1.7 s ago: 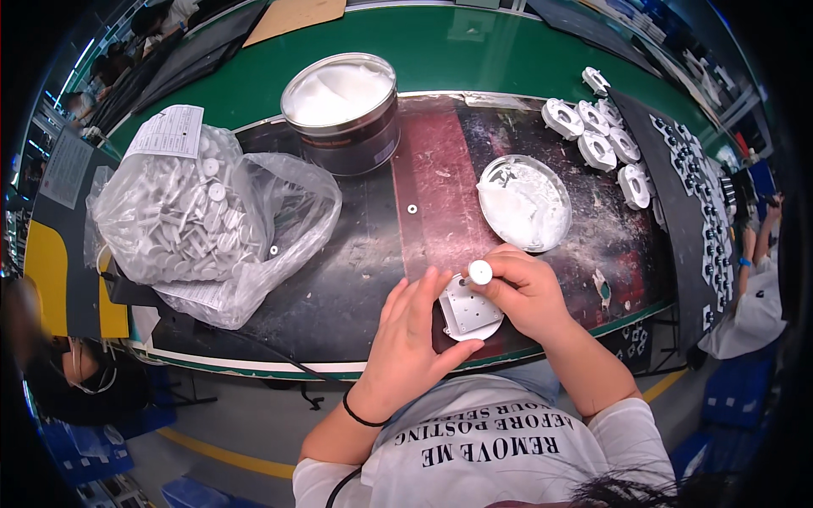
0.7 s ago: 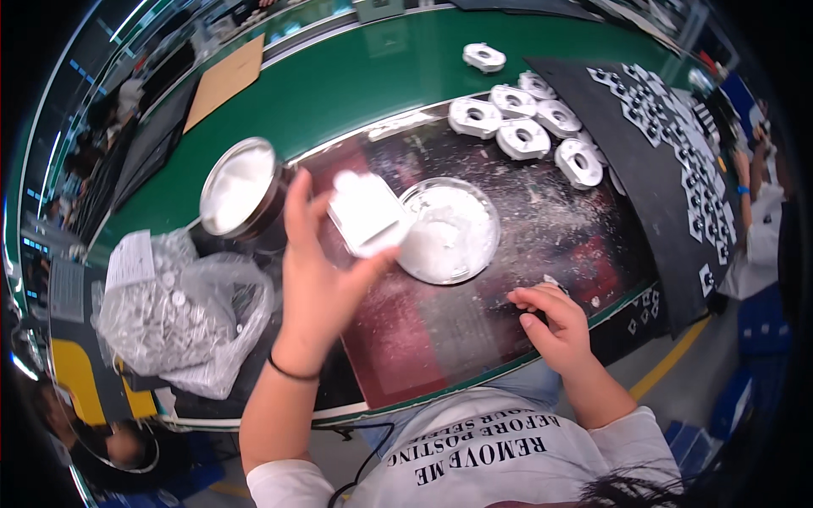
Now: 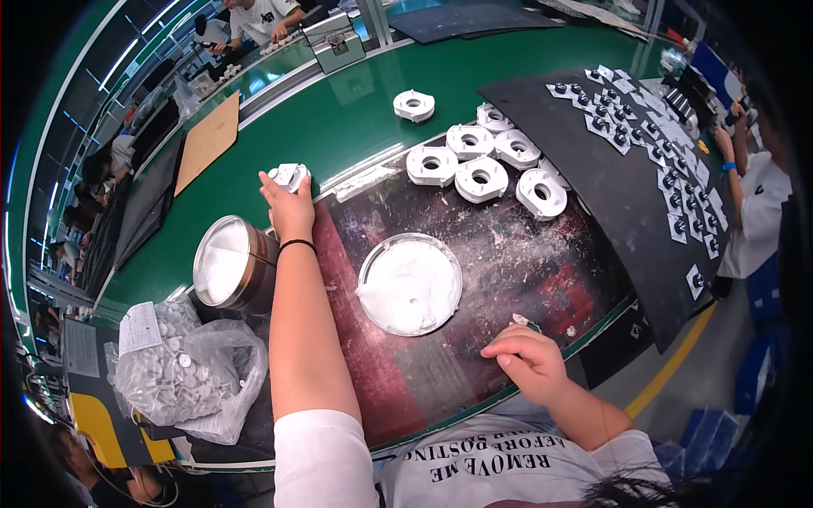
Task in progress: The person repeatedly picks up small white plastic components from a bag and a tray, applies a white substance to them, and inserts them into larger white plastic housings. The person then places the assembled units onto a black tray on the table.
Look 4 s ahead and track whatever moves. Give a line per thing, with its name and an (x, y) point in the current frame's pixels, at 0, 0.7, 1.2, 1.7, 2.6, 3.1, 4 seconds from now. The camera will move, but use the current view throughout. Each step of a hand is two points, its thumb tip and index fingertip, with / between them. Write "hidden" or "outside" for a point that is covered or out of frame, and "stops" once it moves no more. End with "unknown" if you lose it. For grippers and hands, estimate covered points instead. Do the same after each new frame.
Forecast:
white plastic housing: (291, 178) (259, 200) stops
small white plastic gear pin: (273, 174) (252, 192) stops
white plastic housing: (413, 105) (376, 115) (300, 234) (404, 375) stops
empty clear plastic bag: (232, 375) (232, 375) (232, 375) (232, 375) (261, 381) (266, 383) (302, 364)
left hand: (310, 179)/(257, 175) (332, 357)/(303, 332) (309, 349)/(288, 321) (282, 401)/(262, 382) (244, 400)/(227, 385) (231, 378)/(219, 362) (270, 427)/(250, 411)
right hand: (500, 357)/(488, 350) (381, 129)/(392, 109) (312, 217)/(318, 221) (415, 368)/(431, 356) (243, 351)/(197, 335) (314, 347)/(305, 342) (332, 281)/(361, 284)

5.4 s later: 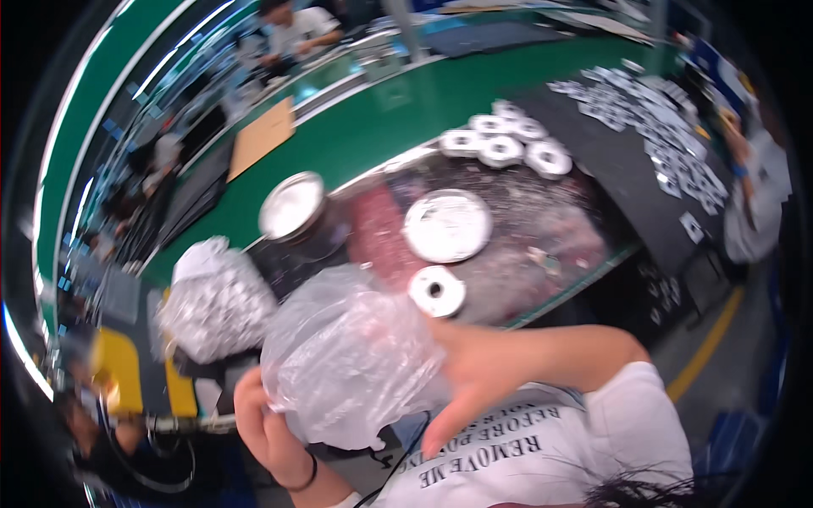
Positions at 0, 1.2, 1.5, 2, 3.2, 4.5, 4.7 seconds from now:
black fabric pouch: hidden hidden hidden (348, 437) (348, 437) (303, 507) outside
left hand: (281, 407)/(284, 397) (498, 380)/(488, 369) (468, 420)/(457, 392) outside (383, 414)/(382, 412) outside outside
right hand: (429, 447)/(369, 367) (618, 260)/(621, 256) (594, 257)/(598, 252) (566, 323)/(562, 316) (450, 303)/(417, 252) (324, 402)/(293, 394) (318, 465)/(299, 446)

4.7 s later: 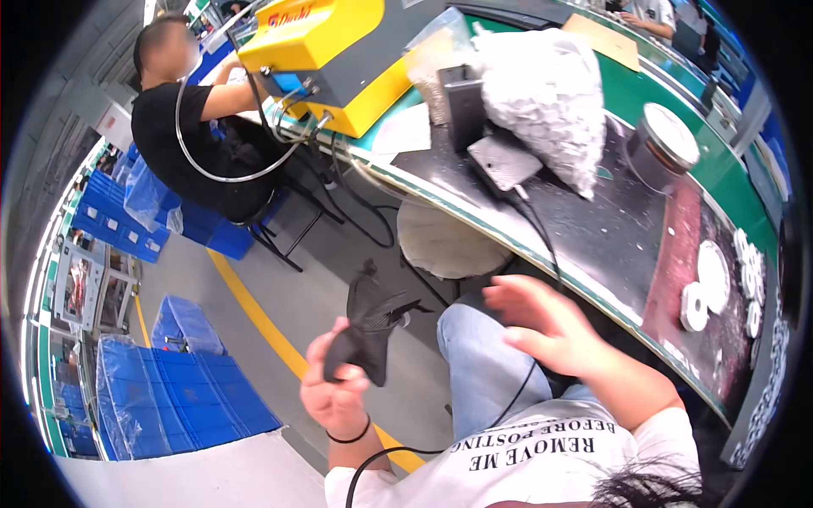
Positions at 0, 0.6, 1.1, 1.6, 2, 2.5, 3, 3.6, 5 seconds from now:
bag of small white plastic parts: (544, 102) (544, 102) (544, 102) (544, 102) (544, 102) (544, 102) (544, 102) (558, 109) (632, 197)
black fabric pouch: (368, 328) (444, 370) (426, 303) hidden hidden hidden hidden hidden hidden
left hand: (359, 395)/(374, 386) (413, 373)/(437, 351) (417, 294)/(408, 271) (475, 233)/(474, 221) (451, 239)/(449, 226) (530, 369)/(543, 348) (621, 234)/(622, 211) (528, 64)/(522, 63) (616, 220)/(604, 165)
right hand: (509, 329)/(498, 288) (472, 398)/(448, 390) (478, 379)/(452, 361) (560, 382)/(548, 366) (587, 385)/(581, 369) (650, 422)/(652, 410) (683, 436)/(685, 423) (703, 412)/(705, 402) (670, 206)/(671, 182)

